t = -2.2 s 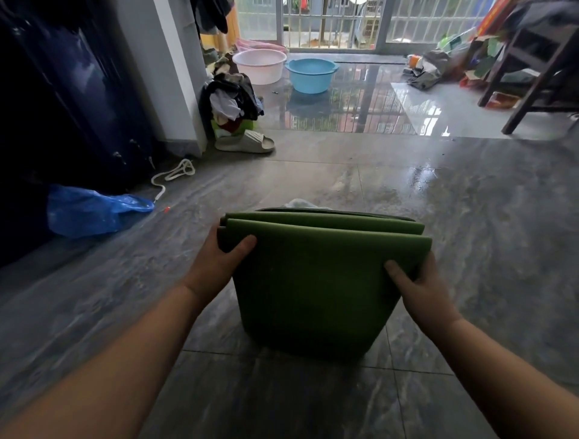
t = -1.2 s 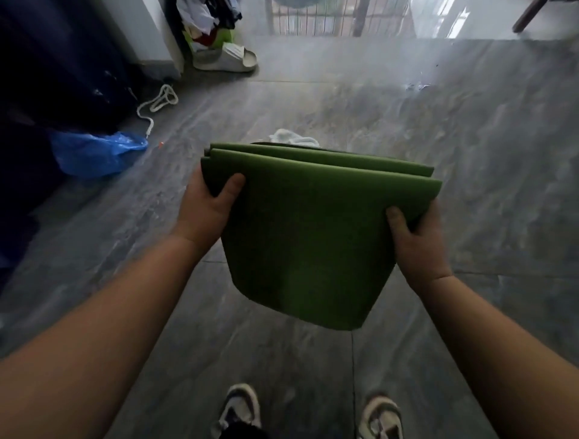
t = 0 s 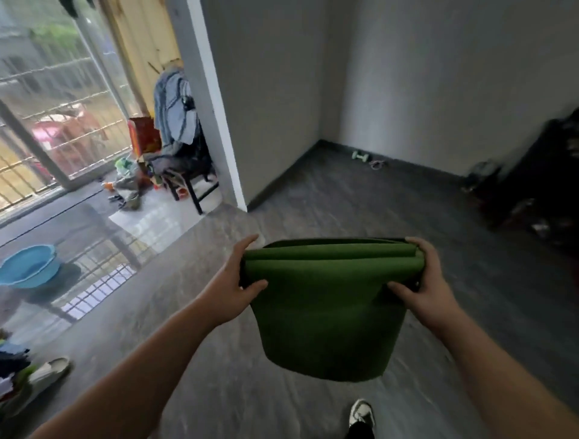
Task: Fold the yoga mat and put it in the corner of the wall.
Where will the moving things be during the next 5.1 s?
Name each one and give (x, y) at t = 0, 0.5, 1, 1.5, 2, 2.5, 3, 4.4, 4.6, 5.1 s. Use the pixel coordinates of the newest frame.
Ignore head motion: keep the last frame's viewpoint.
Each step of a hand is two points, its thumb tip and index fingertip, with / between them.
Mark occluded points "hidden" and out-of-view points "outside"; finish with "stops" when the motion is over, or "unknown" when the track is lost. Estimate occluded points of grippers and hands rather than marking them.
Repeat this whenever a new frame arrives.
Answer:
green folded yoga mat: (329, 308) (443, 232) (417, 173) (411, 136) (425, 120) (417, 118) (415, 138) (401, 178) stops
left hand: (267, 281)/(260, 237) (403, 201)/(415, 174) (389, 149)/(396, 128) (390, 116)/(395, 102) (406, 106)/(409, 98) (401, 106)/(405, 101) (398, 137)/(402, 131) (389, 186)/(396, 178) stops
right hand: (388, 285)/(405, 240) (500, 225)/(521, 194) (457, 163)/(469, 142) (442, 127)/(453, 113) (450, 113)/(453, 104) (438, 113)/(438, 109) (430, 145)/(431, 139) (407, 194)/(406, 184) (408, 191)/(407, 181) (404, 189)/(408, 182)

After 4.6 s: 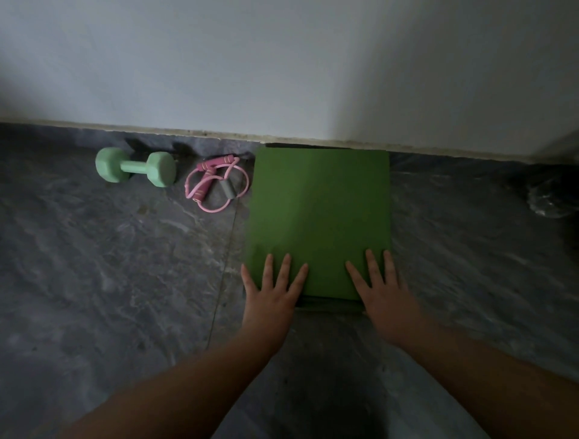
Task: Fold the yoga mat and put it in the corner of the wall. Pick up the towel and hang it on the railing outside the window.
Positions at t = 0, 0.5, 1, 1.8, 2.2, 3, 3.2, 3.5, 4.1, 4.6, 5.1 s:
left hand: (289, 300)/(304, 261) (296, 313)/(305, 269) (316, 241)/(313, 209) (174, 326)/(172, 238) unknown
right hand: (365, 306)/(352, 259) (351, 320)/(354, 263) (345, 231)/(357, 204) (342, 317)/(348, 225) unknown

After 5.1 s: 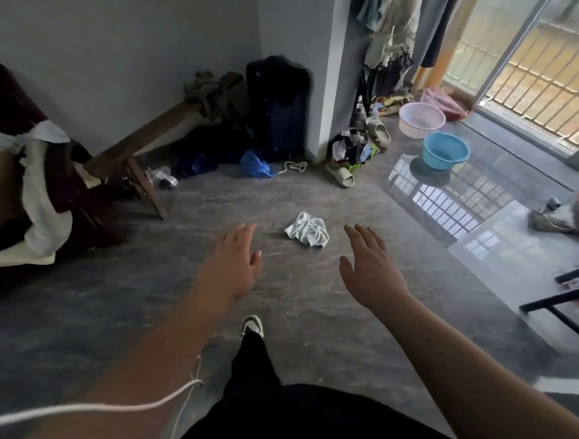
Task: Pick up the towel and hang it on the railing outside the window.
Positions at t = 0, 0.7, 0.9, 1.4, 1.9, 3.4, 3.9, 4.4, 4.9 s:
pale cartoon-print towel: (308, 230) (308, 230) (308, 230) (308, 230) (301, 217) (425, 34) (478, 34) (505, 45) (561, 23)
left hand: (256, 253)/(249, 224) (288, 183)/(288, 174) (296, 199)/(297, 191) (289, 235)/(295, 231) (285, 213)/(290, 214) outside outside (500, 6)/(507, 5) outside
right hand: (342, 256)/(350, 222) (330, 184)/(337, 172) (323, 202)/(328, 191) (304, 239)/(307, 231) (314, 225)/(311, 219) outside outside (561, 5)/outside outside

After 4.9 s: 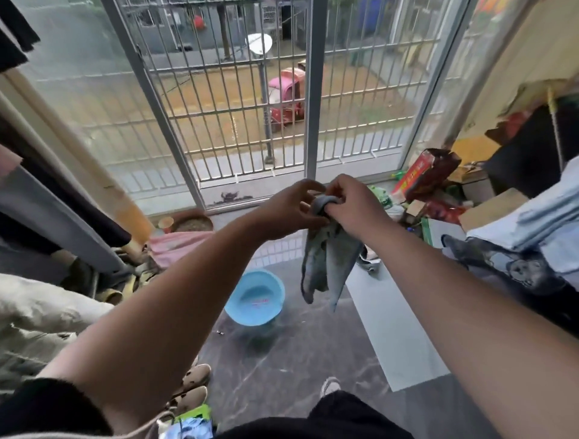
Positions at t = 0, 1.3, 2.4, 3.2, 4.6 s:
pale cartoon-print towel: (327, 253) (268, 102) (239, 28) outside (233, 39)
left hand: (328, 223)/(325, 193) (245, 52)/(246, 50) outside outside outside
right hand: (323, 202)/(326, 194) (294, 45)/(290, 43) outside outside outside/(237, 1)

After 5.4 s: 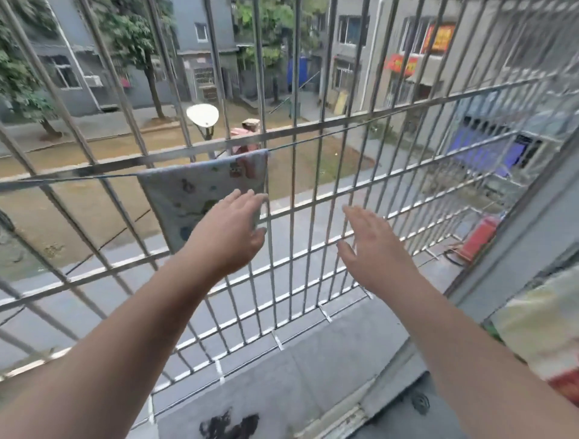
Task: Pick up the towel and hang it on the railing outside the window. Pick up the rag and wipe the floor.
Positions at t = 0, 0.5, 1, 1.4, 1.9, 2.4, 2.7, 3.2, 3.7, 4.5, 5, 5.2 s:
left hand: (264, 228)/(266, 192) (560, 404)/(567, 345) outside unknown
right hand: (341, 239)/(348, 206) outside unknown

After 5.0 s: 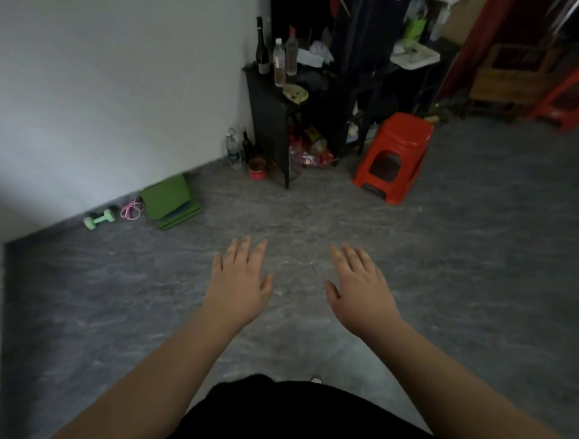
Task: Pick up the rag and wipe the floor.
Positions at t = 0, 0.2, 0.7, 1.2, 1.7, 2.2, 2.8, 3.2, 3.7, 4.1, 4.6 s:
olive-yellow rag: (295, 92) (295, 92) (295, 92) (295, 92) (289, 88) (265, 77) (180, 84) (137, 187) (27, 398) outside outside
left hand: (272, 270)/(260, 236) (273, 206)/(262, 180) (268, 94)/(262, 78) (280, 67)/(274, 58) (281, 82)/(274, 78) (263, 82)/(253, 76) (190, 112)/(161, 106) (173, 214)/(131, 231) (81, 394)/outside outside outside
right hand: (326, 277)/(338, 241) (321, 205)/(329, 175) (296, 92)/(302, 73) (302, 69)/(304, 58) (288, 93)/(289, 84) (274, 78)/(264, 69) (197, 80)/(171, 80) (157, 179)/(114, 173) (38, 363)/outside outside outside

